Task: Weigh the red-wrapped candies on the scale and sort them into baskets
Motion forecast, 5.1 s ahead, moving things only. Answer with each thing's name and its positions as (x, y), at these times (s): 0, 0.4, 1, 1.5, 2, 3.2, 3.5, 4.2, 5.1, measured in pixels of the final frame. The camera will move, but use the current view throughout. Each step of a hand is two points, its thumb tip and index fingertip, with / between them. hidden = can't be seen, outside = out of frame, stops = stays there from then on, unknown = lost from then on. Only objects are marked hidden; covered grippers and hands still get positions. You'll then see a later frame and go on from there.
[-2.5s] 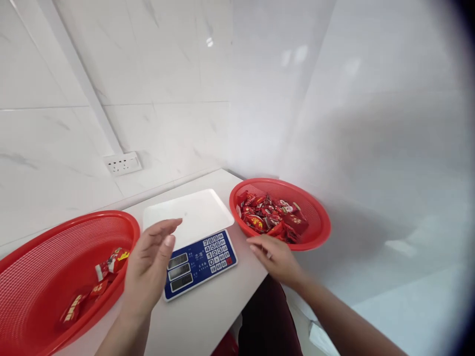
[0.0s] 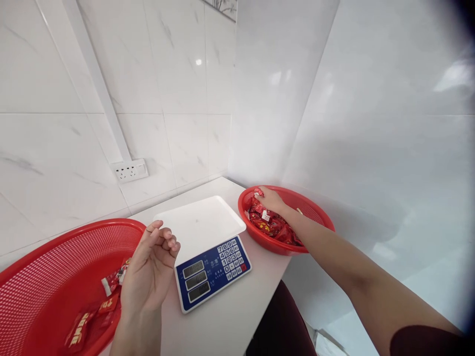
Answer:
large red snack packet: hidden hidden hidden hidden hidden hidden hidden (265, 211) (220, 222)
small red candy with round logo: hidden (251, 189) (209, 200) (205, 217) stops
small orange-red candy: hidden hidden hidden (211, 214) (206, 228) stops
left hand: (162, 228)/(161, 224) (159, 229)/(158, 224) (149, 231)/(150, 226) (150, 231)/(150, 226) (151, 232)/(151, 227) (127, 229)/(132, 233) (130, 229)/(135, 232) (136, 230)/(138, 231) (142, 228)/(145, 229)
right hand: (256, 194)/(256, 192) (247, 191)/(246, 191) (207, 199)/(209, 201) (208, 206)/(207, 199) (212, 202)/(211, 197) unknown

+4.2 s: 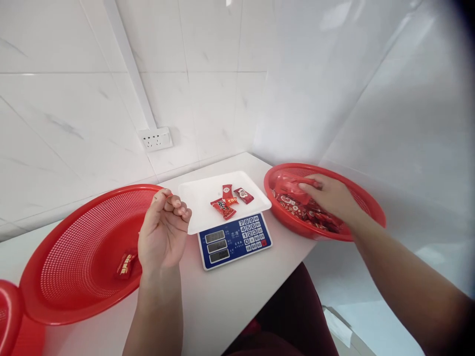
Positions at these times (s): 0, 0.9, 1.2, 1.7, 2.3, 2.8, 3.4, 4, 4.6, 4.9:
large red snack packet: (298, 190) (244, 197) stops
left hand: (164, 194)/(166, 195) (169, 193)/(172, 194) (175, 192)/(179, 194) (191, 194)/(194, 195) (198, 195)/(200, 195) stops
right hand: (301, 185)/(300, 183) (246, 261)/(251, 272) stops

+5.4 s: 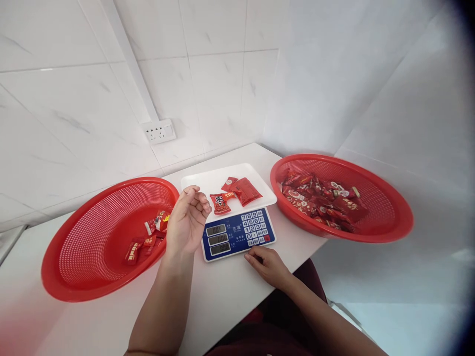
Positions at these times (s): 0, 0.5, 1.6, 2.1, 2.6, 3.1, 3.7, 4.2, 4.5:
red candy packet with black character: (220, 203) hidden (225, 206) (225, 208) (223, 206) (217, 206) (215, 207) (228, 211) (247, 238)
large red snack packet: (246, 191) (250, 193) (251, 189) (262, 205) stops
left hand: (195, 189)/(197, 190) (242, 196)/(241, 183) (237, 190)/(231, 175) (231, 191)/(228, 180) (220, 198)/(218, 190) (215, 199)/(215, 189) (213, 200)/(216, 193) (228, 209)/(223, 196) (243, 233)/(239, 217)
right hand: (246, 255)/(252, 265) (248, 256)/(252, 266) (252, 258)/(255, 268) (252, 258)/(255, 268) (252, 258)/(256, 269) (252, 258)/(256, 268) (252, 258)/(255, 269) (254, 259)/(252, 264) (253, 262)/(244, 254)

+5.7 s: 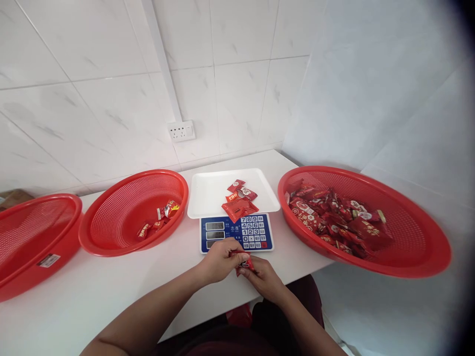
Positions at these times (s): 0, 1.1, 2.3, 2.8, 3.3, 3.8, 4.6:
red candy packet with black character: (245, 263) (247, 263) (248, 271) (248, 266) (233, 223) (250, 196) (250, 196)
large red snack packet: (239, 208) (239, 208) (237, 263) (236, 261) (234, 229) (219, 194) (212, 187)
left hand: (247, 254)/(243, 263) (251, 245)/(250, 234) (233, 254)/(243, 262) (240, 269)/(246, 250) (233, 231)/(228, 223) (226, 185)/(220, 184) (253, 204)/(248, 184)
right hand: (239, 268)/(237, 276) (241, 266)/(239, 273) (247, 278)/(241, 281) (243, 275)/(235, 273) (254, 269)/(242, 268) (253, 267)/(242, 265) (251, 265)/(242, 265)

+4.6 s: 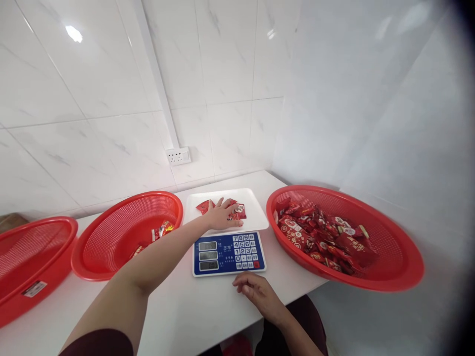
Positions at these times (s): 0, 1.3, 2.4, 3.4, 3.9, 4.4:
red candy packet with black character: (237, 213) hidden (219, 222) (214, 218) stops
large red snack packet: (206, 207) (215, 209) hidden (208, 210) stops
red plastic mesh basket: (128, 235) (128, 235) (128, 235) (128, 235) (122, 242) (116, 249)
left hand: (243, 222)/(239, 203) (222, 213)/(218, 201) (230, 219)/(222, 212) (193, 197)/(186, 191) unknown

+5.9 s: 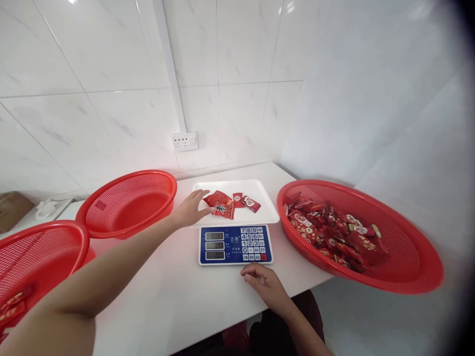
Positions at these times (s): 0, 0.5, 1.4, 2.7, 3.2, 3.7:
red candy packet with black character: (223, 209) (219, 204) (155, 186) hidden hidden hidden
large red snack packet: (217, 200) (223, 200) (158, 185) hidden (142, 219) (142, 219)
left hand: (214, 208)/(210, 192) (223, 208)/(220, 200) (158, 187)/(158, 183) (163, 193)/(162, 189) (239, 205)/(238, 192) (232, 191)/(237, 187)

